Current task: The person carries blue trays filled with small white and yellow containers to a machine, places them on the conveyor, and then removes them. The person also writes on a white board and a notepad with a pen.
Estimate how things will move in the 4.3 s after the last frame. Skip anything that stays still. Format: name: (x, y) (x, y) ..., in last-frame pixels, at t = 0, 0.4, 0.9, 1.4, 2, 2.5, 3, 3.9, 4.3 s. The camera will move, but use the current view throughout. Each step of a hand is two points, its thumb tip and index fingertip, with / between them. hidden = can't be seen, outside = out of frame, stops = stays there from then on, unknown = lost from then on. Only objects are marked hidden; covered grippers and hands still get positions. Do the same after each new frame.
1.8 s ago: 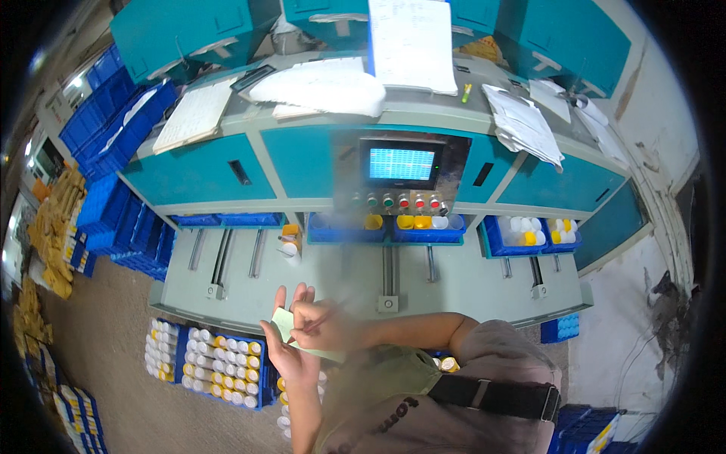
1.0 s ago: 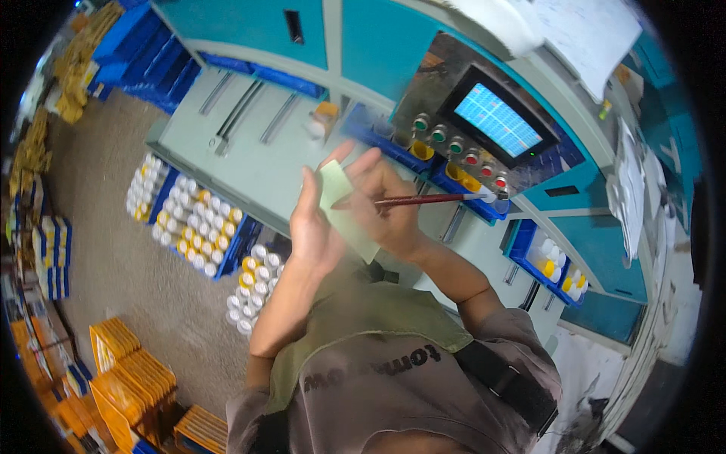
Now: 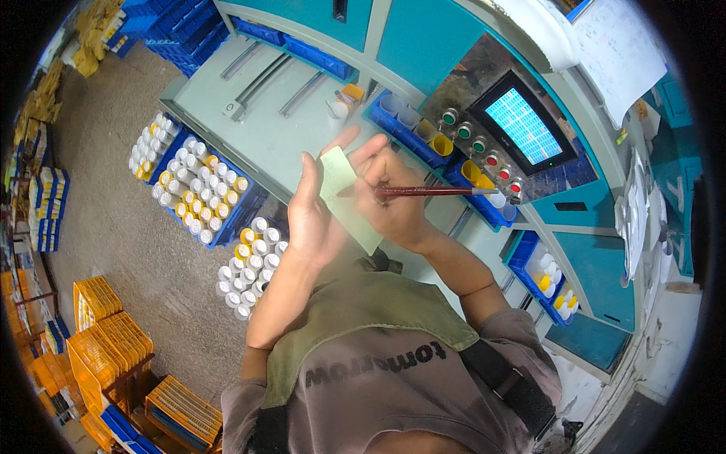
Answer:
dark red pen: (422, 192) (422, 191) (414, 191) (420, 188) (422, 186) (397, 212) (300, 239) (267, 322) (273, 338)
light green paper slip: (348, 202) (345, 206) (336, 210) (336, 213) (339, 213) (329, 217) (282, 249) (251, 319) (249, 330)
small green and pink notepad: (347, 204) (344, 208) (335, 212) (335, 215) (338, 216) (328, 219) (283, 252) (257, 323) (251, 336)
left hand: (300, 149)/(358, 128) (294, 155)/(352, 131) (280, 161)/(338, 134) (277, 165)/(337, 136) (280, 164)/(340, 135) (270, 170)/(329, 148) (280, 250)/(286, 202) (260, 315)/(256, 284) (254, 326)/(253, 293)
right hand: (354, 184)/(373, 184) (351, 185)/(369, 185) (347, 184)/(363, 184) (350, 184)/(366, 185) (359, 178)/(374, 186) (339, 183)/(338, 176) (286, 228)/(267, 212) (248, 307)/(248, 302) (252, 317)/(250, 311)

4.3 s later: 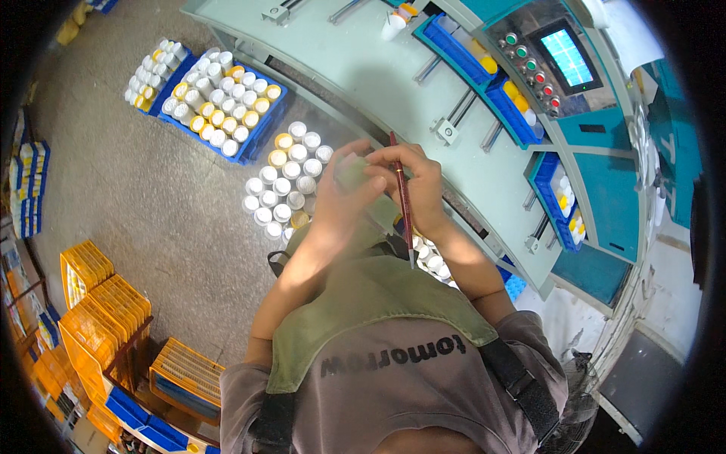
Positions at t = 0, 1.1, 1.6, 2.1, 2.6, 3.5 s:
dark red pen: (403, 195) (412, 205) (403, 200) hidden hidden (440, 92)
light green paper slip: (365, 193) (364, 189) (358, 184) (358, 166) hidden hidden
small green and pink notepad: (365, 202) (331, 220) (325, 179) (306, 157) (321, 156) (442, 123)
left hand: (381, 181)/(369, 147) (340, 176)/(345, 186) (342, 183)/(339, 180) (329, 162)/(333, 158) (324, 160)/(323, 152) (449, 91)/(448, 97)
right hand: (372, 173)/(374, 163) (388, 190)/(400, 186) (381, 189)/(378, 185) (366, 178)/(363, 170) (356, 180)/(360, 174) (487, 154)/(485, 145)

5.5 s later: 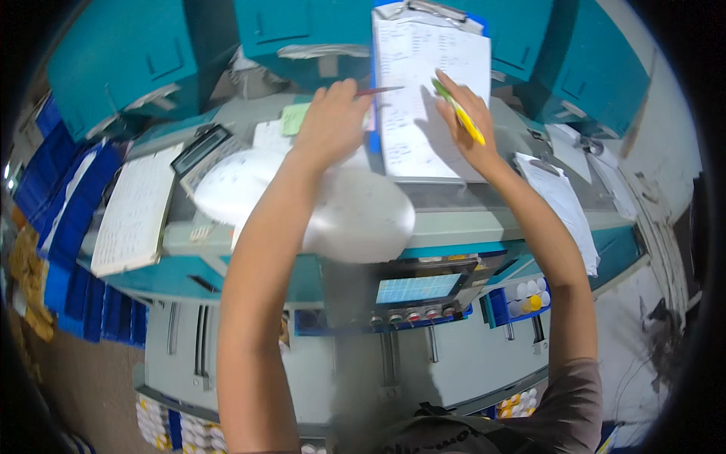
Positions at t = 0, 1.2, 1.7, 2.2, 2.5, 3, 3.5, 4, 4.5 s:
dark red pen: (370, 92) (379, 112) (376, 110) (369, 99) (374, 107) stops
yellow and green pen: (459, 112) (449, 39) (463, 45) (446, 46) (439, 46) (436, 46) (434, 45) (431, 46) (439, 47)
left hand: (352, 117)/(366, 100) (358, 132)/(385, 115) (355, 131)/(383, 112) (350, 131)/(372, 108) (354, 135)/(377, 112) stops
right hand: (438, 112)/(436, 85) (418, 31)/(428, 38) (430, 34)/(439, 45) (412, 35)/(423, 45) (407, 37)/(417, 47) stops

